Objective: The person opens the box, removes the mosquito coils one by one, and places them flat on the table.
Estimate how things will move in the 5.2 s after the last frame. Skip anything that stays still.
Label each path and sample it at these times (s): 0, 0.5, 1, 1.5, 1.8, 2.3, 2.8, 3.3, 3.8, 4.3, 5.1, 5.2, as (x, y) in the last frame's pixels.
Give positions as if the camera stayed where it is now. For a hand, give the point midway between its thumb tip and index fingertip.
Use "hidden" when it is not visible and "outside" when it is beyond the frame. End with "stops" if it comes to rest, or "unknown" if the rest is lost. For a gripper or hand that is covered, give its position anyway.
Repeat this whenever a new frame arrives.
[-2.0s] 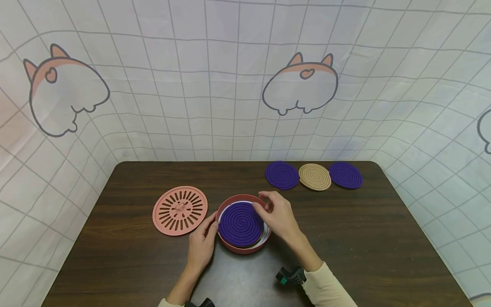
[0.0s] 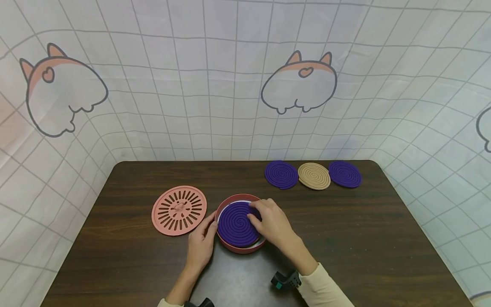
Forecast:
purple mosquito coil: (240, 223) (240, 223) (240, 222) (240, 222) (240, 222) (240, 222) (240, 222) (240, 222) (240, 221) (242, 219) (246, 213) (247, 212)
right hand: (248, 209) (247, 209) (248, 208) (249, 208) (248, 210) (248, 211) (248, 214) (249, 214) (249, 214) (252, 212) (257, 205) (258, 204)

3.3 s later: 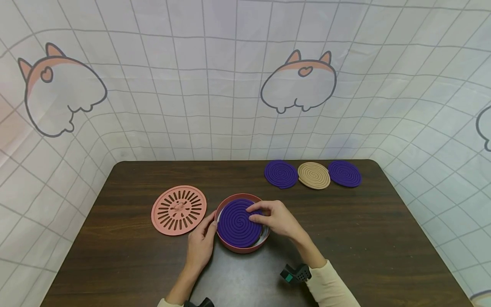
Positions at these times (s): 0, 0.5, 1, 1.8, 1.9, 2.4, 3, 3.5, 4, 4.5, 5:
purple mosquito coil: (240, 222) (240, 221) (241, 218) (246, 213) (247, 212) (253, 205) (259, 200) (266, 195) (272, 192) (277, 190) (281, 191)
right hand: (248, 213) (249, 214) (252, 211) (257, 205) (257, 204) (263, 199) (269, 195) (276, 191) (282, 187) (287, 185) (291, 186)

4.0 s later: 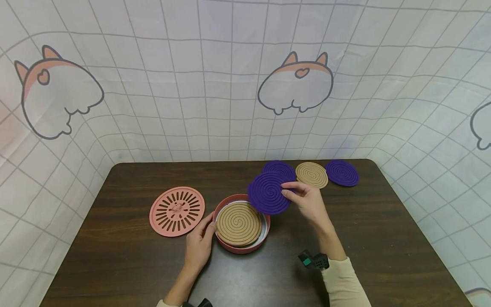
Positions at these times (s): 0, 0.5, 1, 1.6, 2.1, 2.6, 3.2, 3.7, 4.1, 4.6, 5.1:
purple mosquito coil: (270, 193) (275, 191) (279, 191) (281, 195) (283, 197) (283, 199) (283, 202) (283, 204) stops
right hand: (280, 188) (285, 186) (288, 187) (290, 189) (291, 192) (292, 194) (291, 197) (291, 199) (293, 198) (296, 199) (299, 199)

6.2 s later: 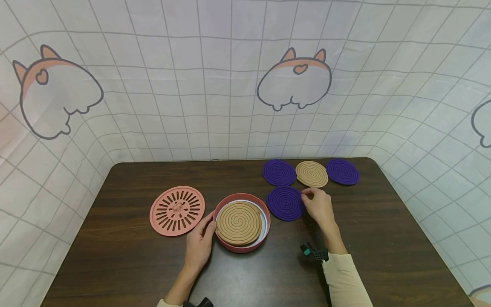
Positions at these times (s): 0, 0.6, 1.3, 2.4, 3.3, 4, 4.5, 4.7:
right hand: (300, 192) (298, 187) (296, 185) (291, 186) (280, 188) (269, 192) (263, 196) (260, 198)

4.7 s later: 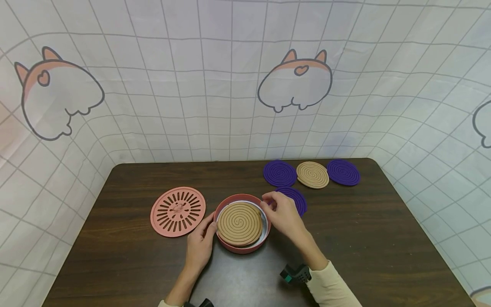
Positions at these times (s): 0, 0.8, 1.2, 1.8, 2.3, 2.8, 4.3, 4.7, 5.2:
right hand: (261, 199) (252, 208) (252, 210) (251, 211) stops

